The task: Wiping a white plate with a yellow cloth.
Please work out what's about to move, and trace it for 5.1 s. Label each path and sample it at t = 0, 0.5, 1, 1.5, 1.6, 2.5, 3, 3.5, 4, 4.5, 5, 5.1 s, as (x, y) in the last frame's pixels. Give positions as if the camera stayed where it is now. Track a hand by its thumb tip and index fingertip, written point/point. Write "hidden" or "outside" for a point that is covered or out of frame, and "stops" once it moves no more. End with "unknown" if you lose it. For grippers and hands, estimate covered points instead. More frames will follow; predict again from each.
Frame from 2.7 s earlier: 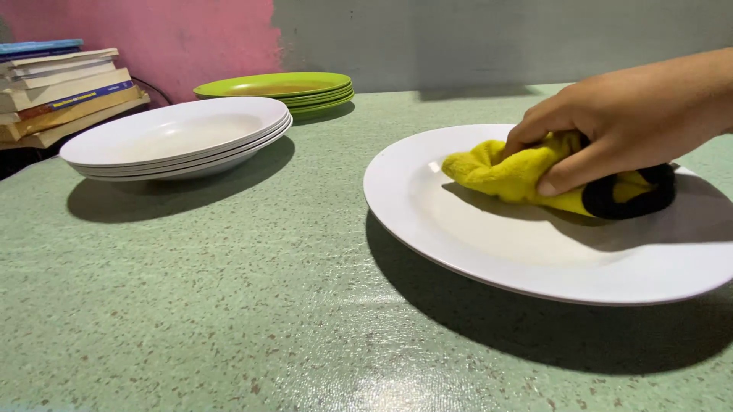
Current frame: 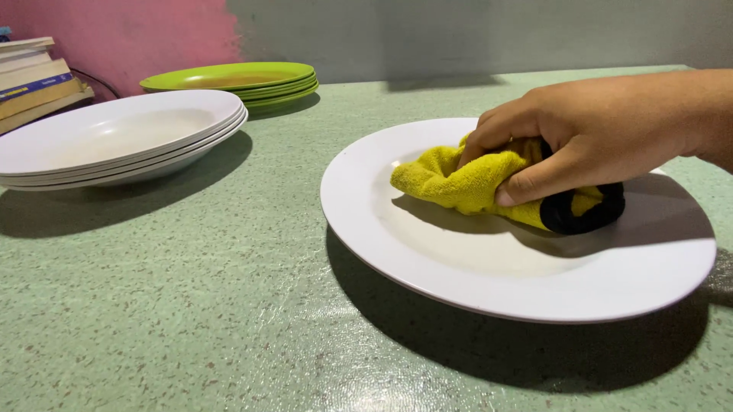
white plate: (515, 219) (515, 219) (515, 219) (524, 241) (530, 228) (515, 209) (517, 209) (516, 207) (524, 209) stops
yellow cloth with black trim: (502, 187) (526, 187) (485, 200) (495, 193) (502, 180) (481, 181) (536, 117) (467, 192) (487, 176) (537, 119) (494, 166) (540, 125)
right hand: (494, 207)/(473, 169) (504, 207)/(482, 165) (488, 212)/(452, 186) (495, 217)/(458, 185) (494, 212)/(464, 177) (511, 187)/(472, 164) (545, 132)/(530, 98) (483, 211)/(437, 189) (513, 189)/(482, 162) (548, 140)/(534, 103) (507, 191)/(470, 167) (546, 152)/(523, 122)

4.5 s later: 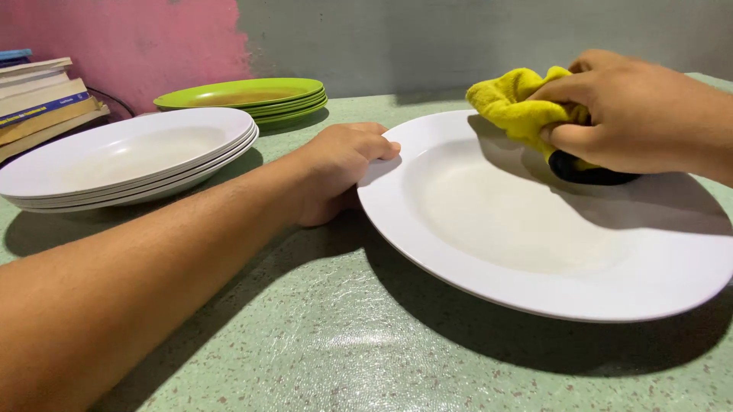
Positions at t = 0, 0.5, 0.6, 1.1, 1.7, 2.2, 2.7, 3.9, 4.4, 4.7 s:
white plate: (545, 215) (539, 215) (540, 214) (535, 212) (533, 210) (529, 212) (532, 224) (534, 220) (539, 217) (536, 214)
yellow cloth with black trim: (543, 122) (500, 170) (545, 128) (481, 201) (480, 212) (525, 133) (478, 190) (518, 168) (528, 155) (505, 179)
right hand: (554, 144)/(538, 106) (514, 196)/(476, 172) (552, 155)/(528, 125) (482, 227)/(443, 199) (514, 217)/(464, 195) (549, 144)/(523, 111) (501, 214)/(448, 191) (545, 171)/(512, 141) (543, 174)/(505, 149) (543, 191)/(496, 168)

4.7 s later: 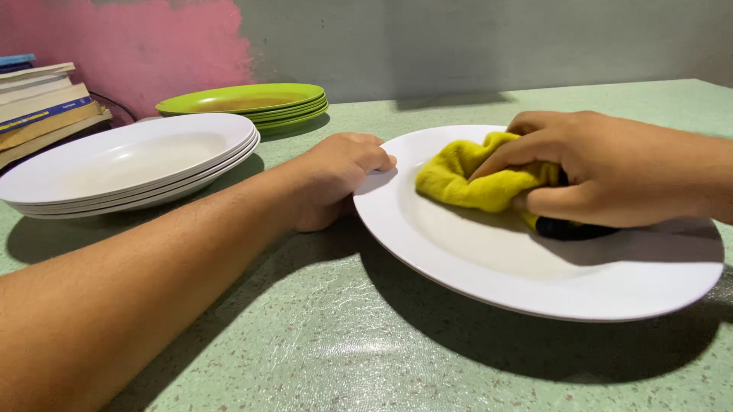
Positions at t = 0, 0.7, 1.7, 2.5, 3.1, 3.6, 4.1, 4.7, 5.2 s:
yellow cloth with black trim: (506, 184) (501, 193) (520, 165) (535, 159) (530, 166) (486, 199) (513, 181) (523, 165) (524, 169)
right hand: (544, 196)/(497, 173) (529, 206)/(482, 181) (537, 190)/(493, 160) (554, 179)/(518, 146) (547, 186)/(504, 158) (511, 231)/(457, 203) (545, 183)/(510, 156) stops

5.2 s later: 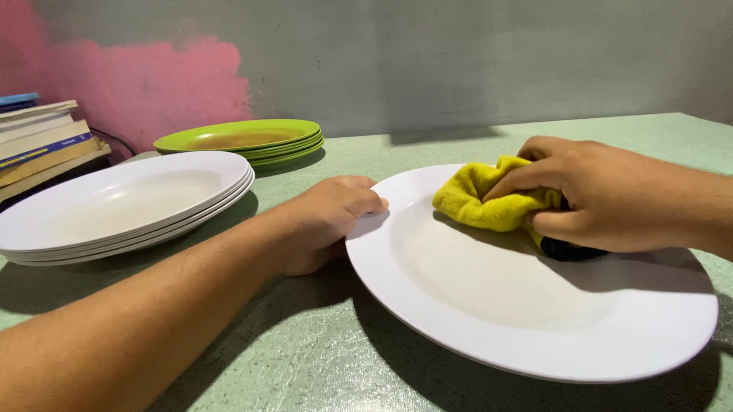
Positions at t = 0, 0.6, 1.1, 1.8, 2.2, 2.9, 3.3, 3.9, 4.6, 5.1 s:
white plate: (529, 272) (530, 264) (528, 267) (535, 270) (535, 263) (523, 266) (531, 261) (528, 252) (534, 261) (528, 259)
yellow cloth with black trim: (512, 206) (523, 183) (470, 244) (457, 266) (522, 169) (495, 193) (466, 254) (488, 216) (518, 184) (489, 216)
right hand: (535, 215)/(499, 190) (539, 208)/(509, 177) (482, 270)/(437, 242) (490, 281)/(427, 259) (550, 185)/(529, 151) (515, 213)/(482, 189) (501, 270)/(447, 248) (522, 231)/(481, 203) (546, 193)/(519, 159) (510, 241)/(462, 212)

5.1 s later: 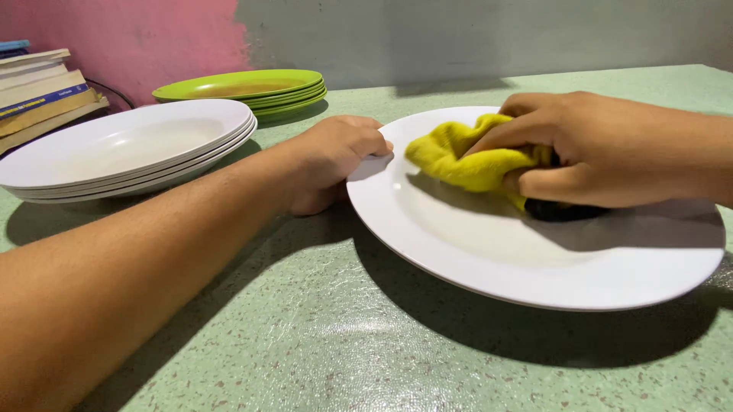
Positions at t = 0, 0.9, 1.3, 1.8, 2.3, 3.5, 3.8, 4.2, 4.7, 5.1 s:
white plate: (534, 208) (537, 200) (536, 199) (531, 203) (499, 207) (508, 173) (507, 173) (511, 174) (507, 174) (512, 191)
yellow cloth with black trim: (497, 165) (548, 109) (472, 193) (547, 108) (462, 208) (484, 155) (460, 178) (564, 68) (466, 160) (555, 111)
left hand: (391, 147)/(393, 151) (393, 146)/(393, 152) (390, 143)/(392, 149) (390, 147)/(393, 153) (374, 145)/(382, 145) (390, 144)/(383, 127) (389, 143)/(383, 126) (390, 147)/(385, 127) (387, 145)/(386, 124) (388, 146)/(394, 126)
right hand: (517, 189)/(470, 162) (565, 132)/(542, 98) (510, 205)/(465, 173) (564, 125)/(543, 89) (496, 227)/(435, 206) (512, 174)/(479, 135) (483, 217)/(434, 184) (576, 100)/(562, 65) (487, 200)/(450, 165) (544, 130)/(541, 86)

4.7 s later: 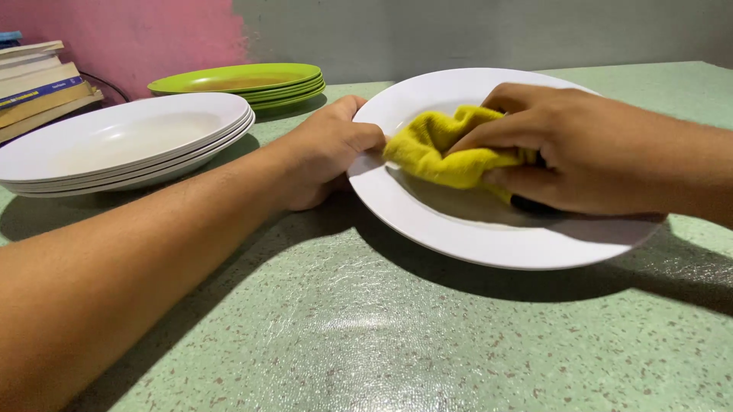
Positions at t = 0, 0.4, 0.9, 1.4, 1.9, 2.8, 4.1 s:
white plate: (508, 169) (513, 187) (482, 83) (439, 70) (433, 56) (465, 149) (476, 156)
yellow cloth with black trim: (467, 156) (556, 106) (573, 71) (548, 90) (509, 112) (494, 126) (538, 64)
left hand: (388, 140)/(386, 119) (389, 141)/(394, 121) (320, 30)/(387, 95) (425, 63)/(441, 80) (349, 36)/(361, 53) (360, 101)/(372, 124) (363, 104)/(375, 122)
right hand: (488, 196)/(451, 161) (545, 125)/(542, 81) (573, 74)/(555, 57) (546, 85)/(527, 80) (520, 115)/(492, 80) (512, 155)/(470, 116) (561, 103)/(543, 63)

